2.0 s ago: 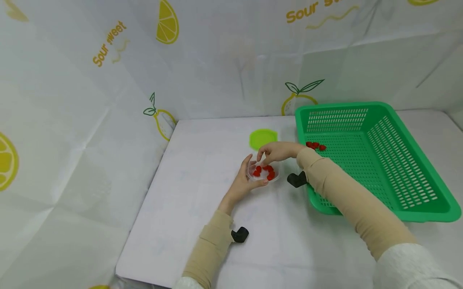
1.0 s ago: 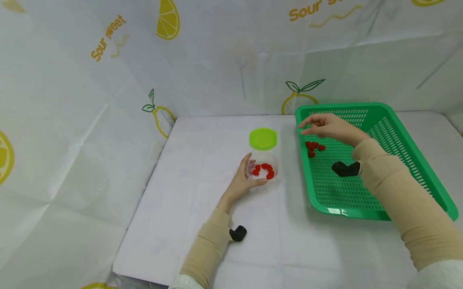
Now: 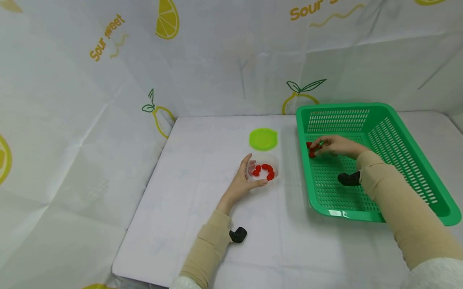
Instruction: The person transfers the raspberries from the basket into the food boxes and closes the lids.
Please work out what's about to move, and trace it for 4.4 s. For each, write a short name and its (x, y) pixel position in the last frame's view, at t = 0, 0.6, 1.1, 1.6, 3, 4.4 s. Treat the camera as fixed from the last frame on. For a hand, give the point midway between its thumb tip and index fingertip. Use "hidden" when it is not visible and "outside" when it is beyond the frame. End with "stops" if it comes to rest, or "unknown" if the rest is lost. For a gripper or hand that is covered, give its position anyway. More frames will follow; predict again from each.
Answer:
red raspberry: (312, 155) (312, 154) (314, 155) (314, 157) (323, 149) (268, 148)
right hand: (320, 151) (316, 154) (318, 155) (320, 156) (330, 151) (273, 149)

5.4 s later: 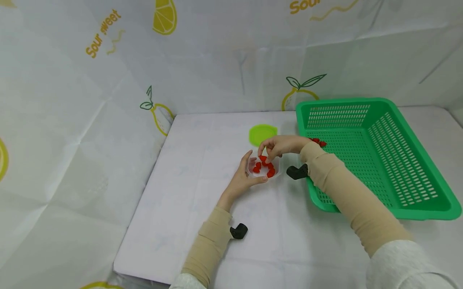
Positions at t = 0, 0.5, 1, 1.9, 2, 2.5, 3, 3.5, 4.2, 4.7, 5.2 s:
right hand: (269, 159) (270, 160) (270, 161) (270, 162) (270, 162) (269, 162) (286, 136) (317, 130) (318, 136) (319, 142) (316, 144)

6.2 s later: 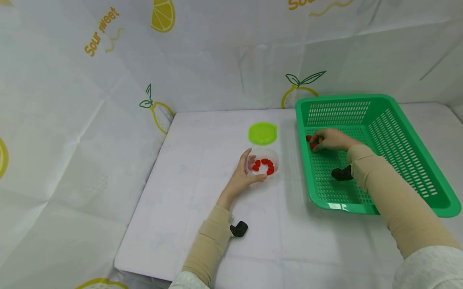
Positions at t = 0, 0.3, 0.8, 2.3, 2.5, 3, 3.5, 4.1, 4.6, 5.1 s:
red raspberry: (313, 144) (312, 145) (313, 143) (289, 136) (279, 137) (262, 145) (260, 151) (263, 159) stops
right hand: (318, 146) (317, 146) (318, 144) (295, 135) (285, 137) (266, 145) (265, 151) (269, 158) stops

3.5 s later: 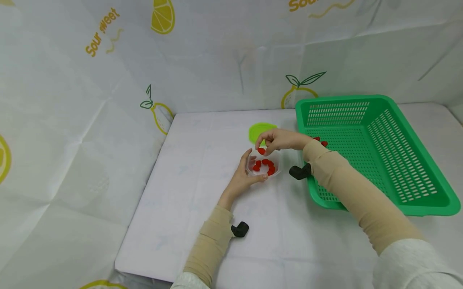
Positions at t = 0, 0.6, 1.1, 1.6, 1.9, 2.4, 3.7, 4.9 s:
red raspberry: (261, 151) (263, 159) (265, 160) (265, 162) (265, 171) stops
right hand: (266, 151) (269, 158) (271, 159) (271, 160) (271, 160) (270, 160) (323, 124) (330, 144)

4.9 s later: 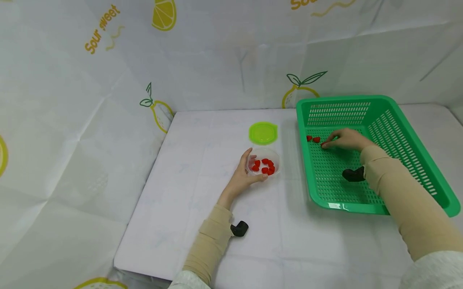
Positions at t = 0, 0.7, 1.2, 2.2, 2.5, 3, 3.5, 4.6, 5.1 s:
red raspberry: (324, 145) (323, 144) (321, 142) (321, 132) (319, 126) (297, 127) (270, 138) (264, 150) (265, 156)
right hand: (330, 145) (329, 144) (328, 142) (328, 130) (326, 125) (303, 127) (276, 138) (269, 150) (270, 155)

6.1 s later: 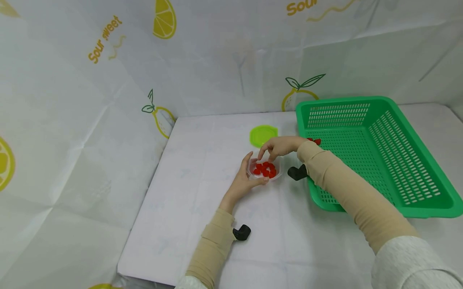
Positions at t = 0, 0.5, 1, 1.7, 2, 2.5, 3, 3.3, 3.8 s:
right hand: (270, 160) (267, 158) (270, 144) (310, 124) (319, 126) (322, 131) (323, 138) (322, 141) (324, 143)

